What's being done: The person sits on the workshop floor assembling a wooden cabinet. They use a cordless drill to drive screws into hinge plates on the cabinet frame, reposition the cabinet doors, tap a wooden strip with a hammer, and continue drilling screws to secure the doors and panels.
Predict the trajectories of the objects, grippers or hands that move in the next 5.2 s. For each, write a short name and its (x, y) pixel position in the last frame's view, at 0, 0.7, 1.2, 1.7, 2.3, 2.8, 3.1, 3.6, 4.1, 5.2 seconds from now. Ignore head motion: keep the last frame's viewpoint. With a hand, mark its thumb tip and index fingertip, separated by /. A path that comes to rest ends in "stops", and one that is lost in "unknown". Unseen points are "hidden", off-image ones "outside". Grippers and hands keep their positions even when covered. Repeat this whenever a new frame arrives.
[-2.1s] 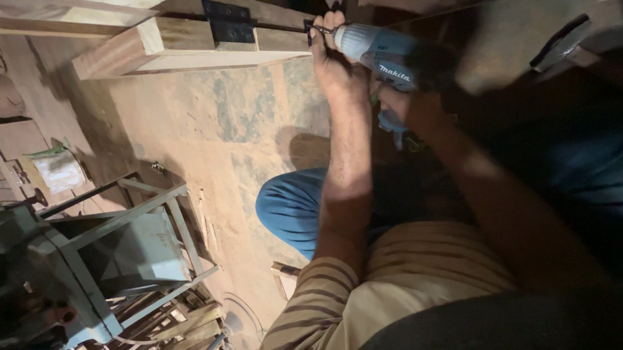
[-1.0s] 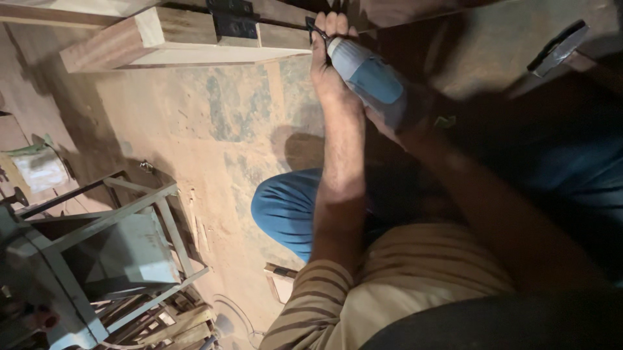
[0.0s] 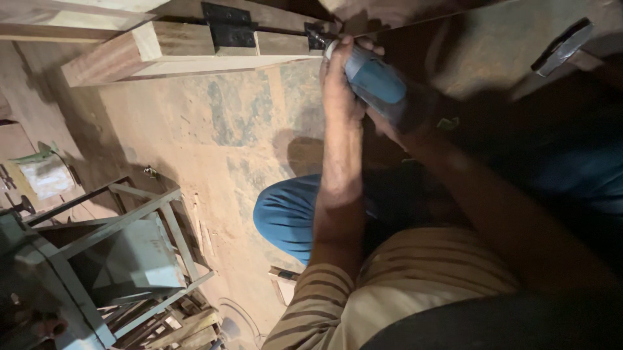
blue Makita drill: (380, 83) (380, 68) (390, 57) (390, 50) (400, 36) (457, 89) (452, 89) (444, 101) stops
patterned wooden cabinet door: (190, 53) (190, 53) (190, 53) (190, 53) (190, 53) (207, 57) (224, 95) (394, 44) outside outside
left hand: (345, 44)/(356, 39) (348, 31)/(359, 24) (346, 18)/(348, 6) (343, 12)/(349, 6) (333, 19)/(346, 18) (208, 64)/(177, 57) (232, 108)/(223, 108) (369, 162)/(350, 139) (389, 174)/(375, 148) (392, 172)/(382, 150)
right hand: (367, 95)/(365, 95) (375, 92)/(374, 94) (381, 86)/(382, 90) (381, 85)/(383, 91) (382, 64)/(380, 58) (434, 85)/(427, 86) (423, 114)/(455, 86) (447, 49)/(462, 11) outside outside

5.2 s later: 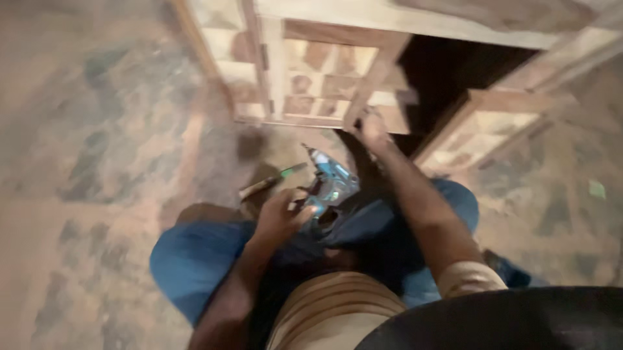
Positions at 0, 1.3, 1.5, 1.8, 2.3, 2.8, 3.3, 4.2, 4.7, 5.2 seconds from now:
wooden-handled hammer: (389, 174) (389, 174) (389, 174) (389, 174) (389, 174) (389, 174) (389, 174) (389, 174) (389, 174) (377, 156)
patterned wooden cabinet door: (326, 76) (326, 104) (330, 74) (331, 68) (331, 82) (332, 74) (327, 71) (311, 113) (317, 96) (325, 76)
left hand: (312, 210)/(303, 195) (317, 219)/(308, 203) (318, 218)/(309, 202) (318, 217)/(308, 201) (319, 219)/(309, 201) (303, 192)/(296, 183) (277, 184)/(268, 175) (269, 167)/(271, 164) (281, 175)/(279, 170) (298, 191)/(286, 181)
right hand: (347, 130)/(352, 116) (341, 130)/(346, 120) (343, 126)/(349, 105) (341, 129)/(348, 113) (344, 127)/(347, 113) (342, 128)/(350, 109) (342, 128)/(348, 116) (331, 135)/(339, 115) (431, 204)/(440, 199) (380, 166)/(383, 160)

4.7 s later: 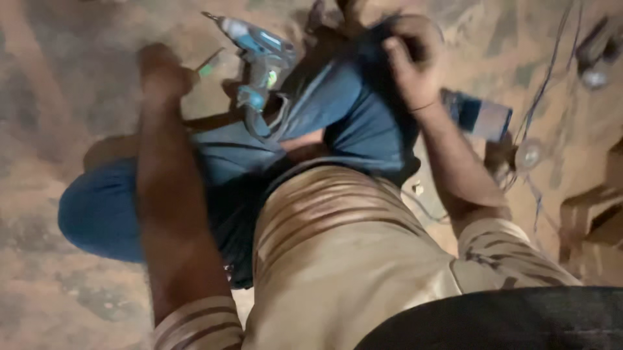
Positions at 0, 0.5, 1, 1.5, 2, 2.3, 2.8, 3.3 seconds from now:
wooden-handled hammer: (319, 17) outside (305, 5) outside (500, 42) (477, 30) (375, 23) outside
chisel with green band: (195, 74) (184, 74) (168, 74) stops
left hand: (193, 60)/(187, 54) (224, 74)/(203, 66) (254, 88)/(239, 71) (273, 60)/(256, 30) outside outside (218, 80)/(179, 72) outside
right hand: (390, 40)/(400, 29) (316, 10)/(317, 0) (301, 28)/(300, 10) outside (467, 23)/(441, 40) (425, 36)/(420, 58) (365, 35)/(361, 48) outside/(223, 22)

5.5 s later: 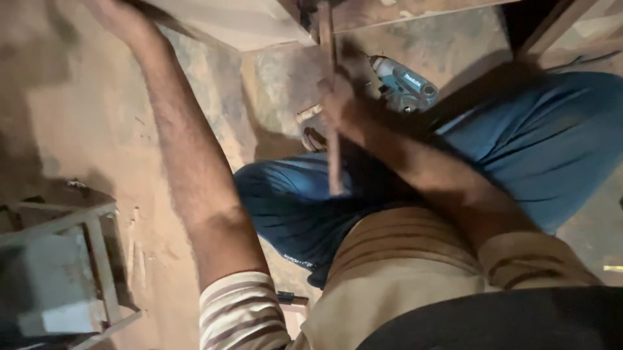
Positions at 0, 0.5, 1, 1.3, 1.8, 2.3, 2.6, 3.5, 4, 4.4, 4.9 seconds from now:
wooden-handled hammer: (330, 87) (344, 102) (390, 131) (400, 143) stops
patterned wooden cabinet door: hidden hidden (228, 20) (257, 50) outside outside outside outside outside outside outside
right hand: (333, 70)/(324, 77) (329, 89)/(323, 96) (364, 118)/(363, 119) (375, 119)/(386, 74) (400, 20)/outside (399, 8)/(405, 3) (410, 12)/outside (412, 11)/outside (408, 15)/outside (403, 17)/outside (397, 12)/outside

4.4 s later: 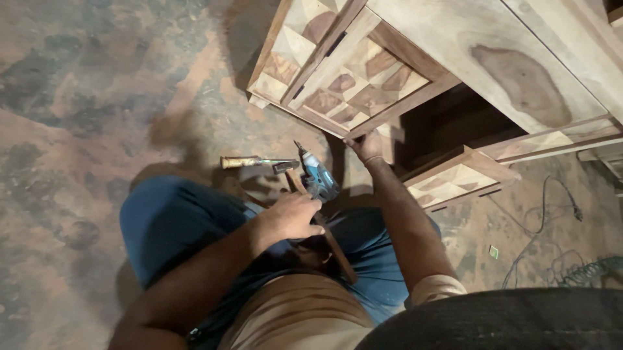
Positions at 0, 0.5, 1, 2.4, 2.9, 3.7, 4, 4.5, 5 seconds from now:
patterned wooden cabinet door: (365, 78) (363, 91) (358, 111) (359, 85) (353, 86) (359, 83) (336, 102) (257, 58) (264, 56)
patterned wooden cabinet door: (458, 180) (458, 180) (458, 180) (458, 180) (458, 180) (458, 180) (458, 180) (480, 199) (482, 198)
left hand: (321, 233)/(314, 213) (319, 235)/(313, 215) (319, 236)/(313, 217) (313, 236)/(309, 214) (307, 232)/(306, 211) (304, 227)/(299, 208) (320, 191)/(303, 150) (189, 55)/(166, 49) (208, 71)/(181, 39)
right hand: (339, 140)/(346, 133) (340, 135)/(348, 128) (337, 141)/(347, 135) (345, 139)/(356, 120) (346, 142)/(355, 128) (342, 143)/(357, 126) (312, 194)/(322, 177) (435, 172)/(457, 174) (436, 150)/(481, 155)

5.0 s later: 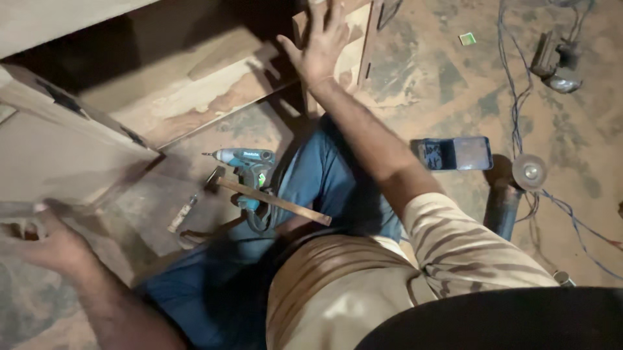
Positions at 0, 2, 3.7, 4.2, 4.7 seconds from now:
patterned wooden cabinet door: (58, 151) (76, 160) stops
patterned wooden cabinet door: (341, 49) hidden (411, 57) (415, 56) (388, 64)
left hand: (44, 208)/outside (229, 168)/(222, 148) unknown

